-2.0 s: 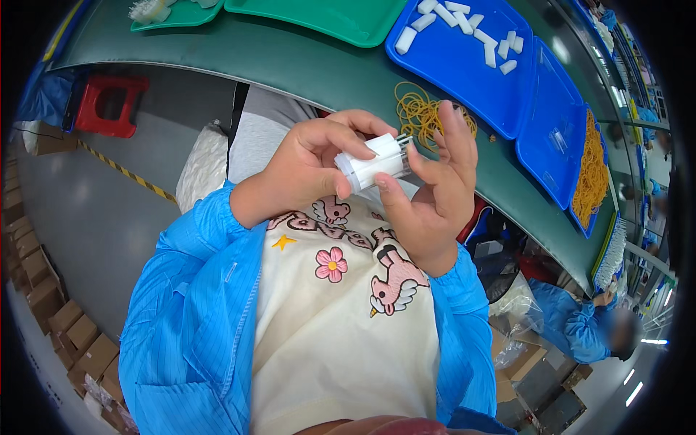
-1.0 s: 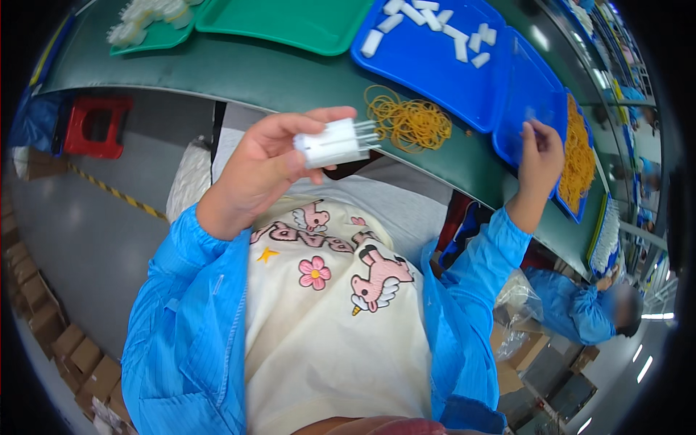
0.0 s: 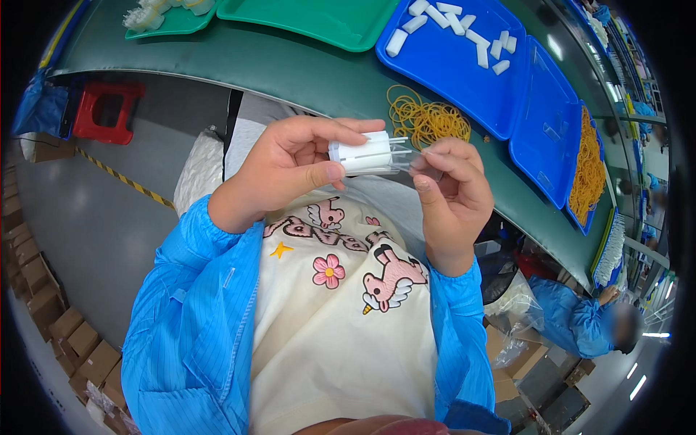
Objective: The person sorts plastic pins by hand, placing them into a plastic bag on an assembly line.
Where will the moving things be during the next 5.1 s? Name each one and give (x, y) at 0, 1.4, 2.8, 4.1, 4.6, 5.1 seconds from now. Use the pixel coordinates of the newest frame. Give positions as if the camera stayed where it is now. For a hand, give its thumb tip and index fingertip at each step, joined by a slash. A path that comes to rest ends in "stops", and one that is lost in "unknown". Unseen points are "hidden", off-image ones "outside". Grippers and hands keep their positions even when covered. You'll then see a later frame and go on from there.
white cylindrical pin assembly: (364, 153) (355, 158) (353, 162) (313, 115) (351, 134) (361, 155)
clear plastic sleeve: (414, 162) (391, 160) (375, 165) hidden hidden hidden
clear plastic sleeve: hidden hidden hidden (547, 171) (552, 174) (425, 160)
left hand: (344, 174)/(366, 141) (340, 171)/(363, 152) (335, 162)/(360, 150) (262, 113)/(307, 82) (314, 134)/(340, 113) (328, 173)/(348, 136)
right hand: (414, 181)/(426, 158) (399, 173)/(408, 157) (387, 184)/(392, 168) (546, 175)/(551, 167) (551, 183)/(559, 173) (436, 180)/(449, 158)

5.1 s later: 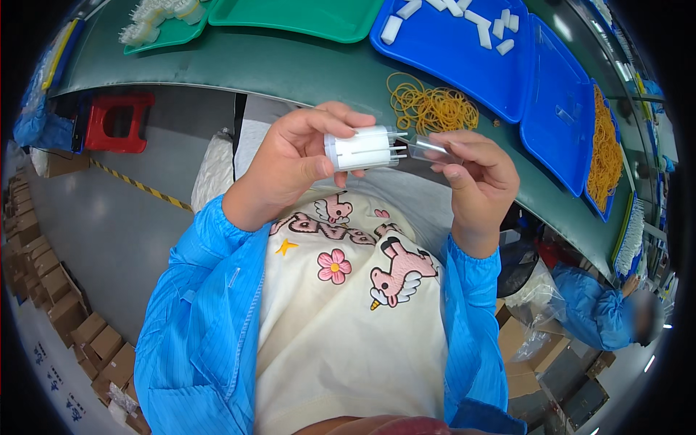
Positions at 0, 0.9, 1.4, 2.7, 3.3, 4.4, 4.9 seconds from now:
white cylindrical pin assembly: (361, 148) (362, 147) (353, 159) (347, 147) (354, 153) (350, 165) (348, 158)
clear plastic sleeve: (431, 149) (404, 150) (389, 163) (390, 181) (385, 171) (386, 177) (393, 170)
left hand: (327, 168)/(348, 129) (340, 160)/(367, 135) (328, 169)/(359, 155) (332, 174)/(349, 141) (339, 179)/(357, 132) (336, 182)/(353, 155) (340, 176)/(359, 142)
right hand: (444, 169)/(455, 145) (412, 172)/(427, 154) (402, 177)/(410, 161) (389, 203)/(390, 201) (401, 189)/(408, 174) (398, 191)/(410, 178) (401, 180)/(409, 153)

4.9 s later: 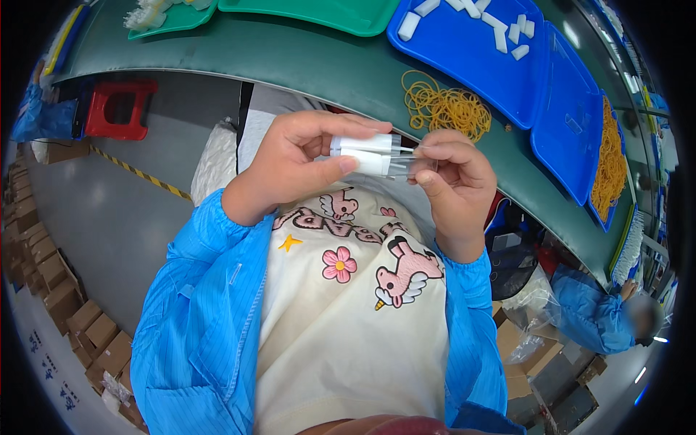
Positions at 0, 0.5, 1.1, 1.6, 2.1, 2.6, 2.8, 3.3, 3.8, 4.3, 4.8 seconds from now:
clear plastic sleeve: (409, 167) (410, 159) (416, 161) (410, 187) (412, 183) (410, 180) (413, 175) (417, 165) (410, 165) (405, 169) (389, 165)
left hand: (355, 172)/(377, 137) (359, 158)/(382, 128) (358, 160)/(375, 127) (349, 189)/(346, 82) (345, 188)/(340, 80) (350, 178)/(332, 66) (354, 170)/(337, 66) (353, 162)/(375, 148) (348, 165)/(372, 157) (351, 152)/(373, 134) (349, 163)/(378, 140)
right hand: (416, 178)/(426, 152) (414, 172)/(424, 150) (415, 176)/(427, 156) (411, 204)/(420, 210) (418, 199)/(433, 198) (421, 198)/(435, 188) (421, 194)/(437, 176) (412, 187)/(438, 167) (413, 184)/(429, 160) (402, 184)/(412, 156) (407, 177)/(416, 152)

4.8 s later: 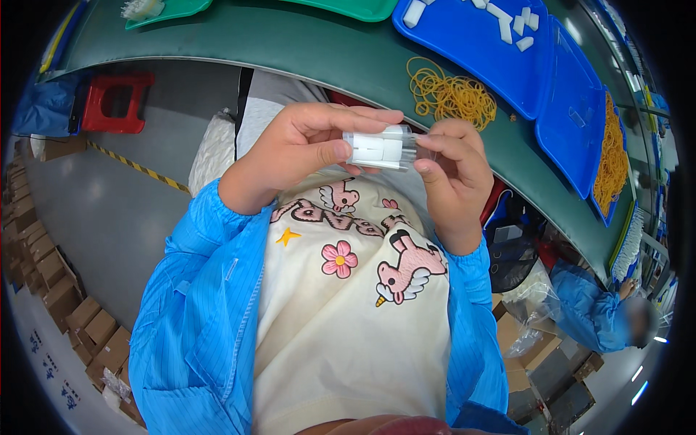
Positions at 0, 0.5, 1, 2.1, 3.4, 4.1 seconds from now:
white cylindrical pin assembly: (376, 148) (380, 144) (388, 138) (381, 160) (375, 160) (367, 142)
left hand: (353, 149)/(383, 126) (362, 185)/(384, 125) (381, 169)/(394, 70) (360, 182)/(393, 80) (356, 184)/(395, 86) (367, 177)/(389, 98)
right hand: (412, 165)/(421, 139) (396, 153)/(428, 120) (392, 165)/(424, 138) (384, 197)/(407, 185) (396, 208)/(424, 187) (409, 199)/(423, 181)

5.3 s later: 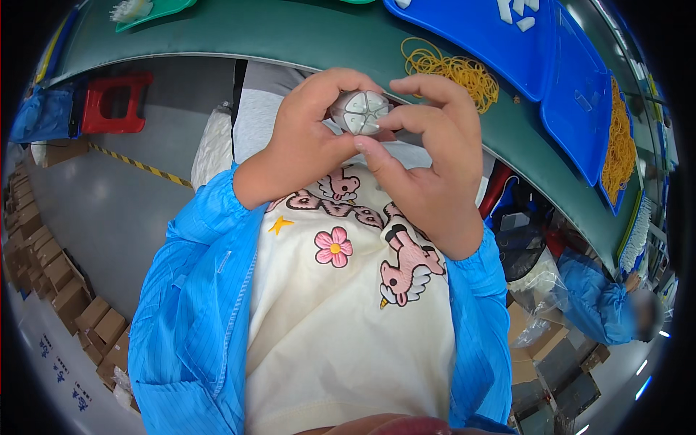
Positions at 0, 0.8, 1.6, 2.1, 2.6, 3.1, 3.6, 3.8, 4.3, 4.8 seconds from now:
white cylindrical pin assembly: (362, 113) (349, 118) (344, 121) (346, 122) (317, 105) (334, 110) (352, 115) (370, 123) (375, 157) (385, 188)
yellow rubber band: hidden hidden hidden hidden hidden (473, 83) (506, 53) (458, 86) (424, 147) (407, 132)
left hand: (373, 134)/(372, 93) (370, 125)/(362, 90) (369, 128)/(360, 90) (372, 134)/(362, 95) (359, 126)/(342, 96) (369, 132)/(359, 117) (381, 138)/(384, 108) (401, 153)/(414, 105) (389, 210)/(402, 179) (380, 227)/(399, 206)
right hand: (368, 149)/(386, 128) (377, 150)/(378, 133) (377, 155)/(377, 130) (378, 159)/(378, 133) (481, 106)/(488, 92) (475, 87)/(481, 83) (515, 66)/(514, 64) (476, 84)/(474, 81) (446, 142)/(454, 137) (459, 149)/(456, 94)

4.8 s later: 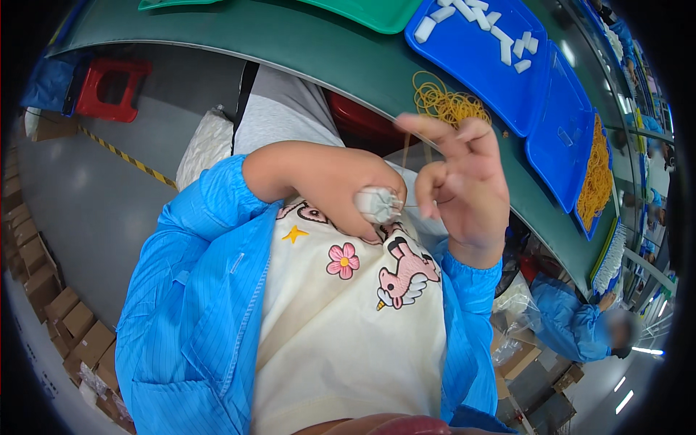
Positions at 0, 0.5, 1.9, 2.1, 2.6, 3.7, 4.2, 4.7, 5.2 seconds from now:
white cylindrical pin assembly: (377, 204) (344, 125) outside outside outside stops
yellow rubber band: (406, 154) (391, 152) hidden hidden hidden hidden hidden hidden hidden
white plastic base with pins: hidden hidden outside outside outside outside outside outside (469, 18)
white wedge piece: (442, 14) (442, 14) (442, 14) (442, 14) (442, 14) (463, 66) (501, 45) (517, 39) (503, 39)
left hand: (371, 240)/(389, 222) (357, 171)/(368, 145) outside outside outside outside outside outside (453, 27)/(469, 6)
right hand: (452, 173)/(455, 125) (435, 212)/(413, 203) (502, 160)/(504, 158) (497, 161)/(499, 159) (479, 121)/(483, 111) (463, 76)/(470, 64) (492, 60)/(494, 45) (522, 49)/(522, 37) (497, 48)/(501, 31)

